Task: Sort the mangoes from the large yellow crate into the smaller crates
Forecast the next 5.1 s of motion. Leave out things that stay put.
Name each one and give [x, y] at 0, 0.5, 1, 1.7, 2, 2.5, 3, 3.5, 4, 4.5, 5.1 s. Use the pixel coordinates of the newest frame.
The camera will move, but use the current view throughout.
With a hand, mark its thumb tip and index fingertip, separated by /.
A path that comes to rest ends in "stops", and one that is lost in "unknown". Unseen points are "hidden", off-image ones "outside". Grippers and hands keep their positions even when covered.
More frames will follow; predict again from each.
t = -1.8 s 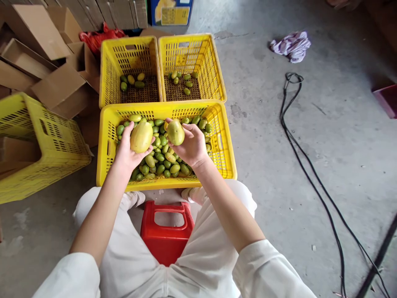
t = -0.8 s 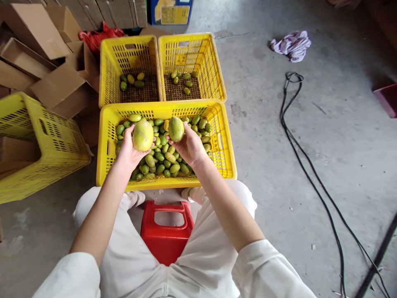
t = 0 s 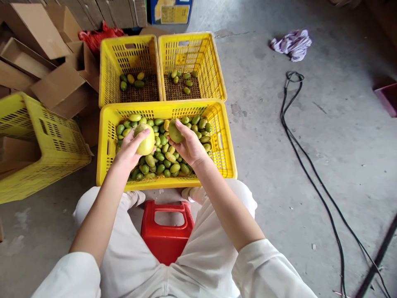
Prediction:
large yellow-green mango: [145, 140] [142, 137] [138, 135] [138, 137] [136, 138] [142, 137] [141, 138] [141, 138] [139, 138] [143, 138] [141, 134]
left hand: [150, 127]/[145, 126] [136, 121]/[138, 125] [133, 119]/[140, 124] [134, 121]/[136, 125] [134, 123]/[135, 127] [140, 121]/[142, 124] [137, 122]/[143, 128] [135, 127]/[144, 126] [131, 119]/[144, 124] [140, 117]/[143, 124] [133, 115]/[141, 124]
right hand: [171, 118]/[173, 124] [178, 114]/[170, 119] [176, 114]/[175, 127] [176, 124]/[177, 126] [172, 122]/[175, 125] [173, 125]/[175, 127] [175, 121]/[174, 126] [180, 116]/[175, 129] [177, 122]/[174, 125] [181, 116]/[171, 128] [172, 121]/[173, 126]

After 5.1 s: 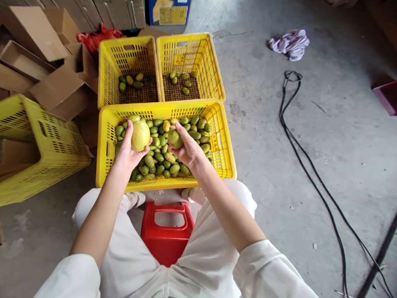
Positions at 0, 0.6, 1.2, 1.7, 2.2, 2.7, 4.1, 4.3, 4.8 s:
left hand: [132, 116]/[140, 125] [142, 126]/[143, 127] [140, 123]/[138, 124] [135, 121]/[137, 122] stops
right hand: [171, 122]/[172, 127] [168, 124]/[174, 129] [166, 128]/[171, 130] [169, 128]/[171, 128] [174, 126]/[175, 128] [170, 124]/[176, 130] [173, 125]/[178, 128] [174, 127]/[175, 130] [175, 130]/[170, 129]

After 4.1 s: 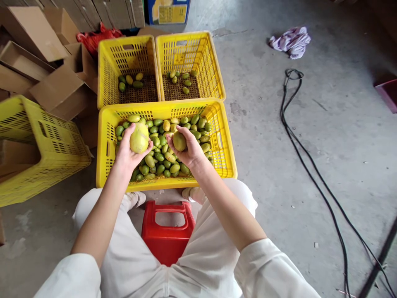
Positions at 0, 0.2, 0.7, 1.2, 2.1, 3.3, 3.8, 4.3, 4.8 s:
small green mango: [179, 142] [178, 141] [175, 141] [175, 141] [175, 139] [172, 139] [167, 136] [176, 139] [178, 139]
left hand: [136, 121]/[138, 126] [137, 121]/[141, 125] [134, 120]/[140, 124] [141, 122]/[144, 128] [135, 120]/[146, 127] [150, 126]/[148, 130] [136, 115]/[144, 127] [137, 119]/[140, 126] [137, 126]/[134, 128]
right hand: [173, 124]/[178, 128] [174, 126]/[175, 129] [175, 129]/[170, 129] [168, 124]/[172, 130] [176, 122]/[166, 129] [163, 124]/[167, 130] [166, 124]/[167, 129] [172, 118]/[173, 128] [179, 127]/[182, 130]

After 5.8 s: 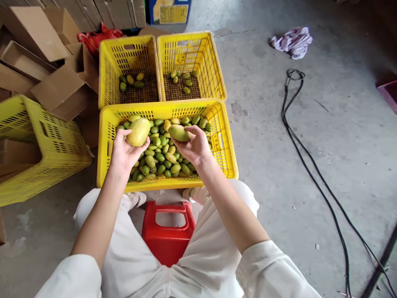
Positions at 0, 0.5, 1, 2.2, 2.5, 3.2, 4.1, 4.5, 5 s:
large yellow-green mango: [138, 132] [130, 130] [129, 129] [128, 138] [126, 136] [127, 110] [144, 70] stops
small green mango: [179, 133] [189, 126] [191, 128] [188, 135] [189, 134] [189, 116] [178, 84] [173, 69] [173, 69]
large pale green mango: [150, 161] [150, 161] [150, 161] [150, 161] [150, 161] [150, 161] [150, 161] [150, 160] [150, 151]
left hand: [131, 126]/[129, 127] [121, 116]/[127, 120] [118, 115]/[126, 121] [129, 130]/[127, 130] [129, 127]/[124, 127] [128, 103]/[126, 102] [147, 158]/[142, 157] [158, 162]/[150, 157] [155, 146]/[153, 144]
right hand: [181, 127]/[184, 124] [191, 111]/[188, 119] [190, 111]/[186, 120] [187, 128]/[188, 130] [184, 126]/[190, 125] [192, 110]/[185, 114] [168, 142]/[168, 141] [175, 160]/[175, 157] [178, 175]/[173, 172]

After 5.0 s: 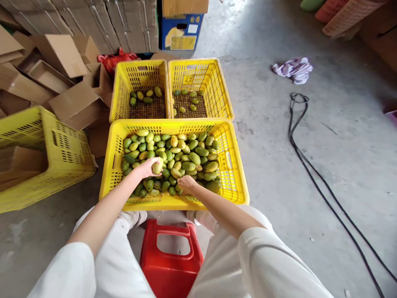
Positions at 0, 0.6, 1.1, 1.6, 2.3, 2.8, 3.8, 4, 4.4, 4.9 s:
large pale green mango: [157, 167] [144, 162] [137, 161] [138, 163] [144, 161] [146, 160] [145, 160] [147, 159] [151, 156] [153, 151]
small light green mango: [179, 187] [168, 166] [185, 158] [189, 161] [189, 159] [191, 160] [186, 160] [182, 157] stops
left hand: [163, 162]/[161, 160] [147, 146]/[146, 150] [136, 141]/[141, 147] [140, 138]/[143, 144] [144, 146]/[151, 147] [145, 134]/[150, 145] [151, 140]/[147, 144] [151, 141]/[146, 144] [150, 139]/[150, 140] [157, 145]/[149, 143]
right hand: [184, 194]/[179, 190] [168, 174]/[167, 169] [187, 141]/[174, 146] [187, 138]/[186, 152] [184, 134]/[185, 148] [196, 132]/[187, 147] [176, 146]/[183, 144] [175, 144]/[177, 143] [182, 143]/[181, 146] [183, 145]/[184, 146]

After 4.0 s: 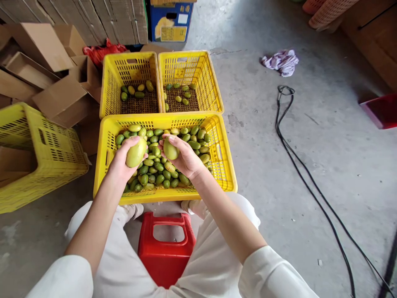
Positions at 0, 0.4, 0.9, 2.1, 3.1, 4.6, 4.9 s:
large pale green mango: [136, 152] [141, 149] [143, 145] [138, 146] [134, 148] [136, 149] [140, 147]
small light green mango: [171, 149] [171, 149] [172, 148] [176, 142] [181, 139] [175, 146] [171, 145]
left hand: [140, 135]/[136, 138] [139, 133]/[139, 134] [146, 138]/[139, 137] [133, 126]/[143, 138] [134, 127]/[141, 137] [141, 130]/[138, 137] [143, 131]/[145, 134]
right hand: [164, 137]/[165, 136] [170, 136]/[170, 139] [172, 138]/[173, 139] [177, 135]/[173, 132] [180, 131]/[173, 132] [162, 139]/[170, 137] [164, 135]/[166, 137]

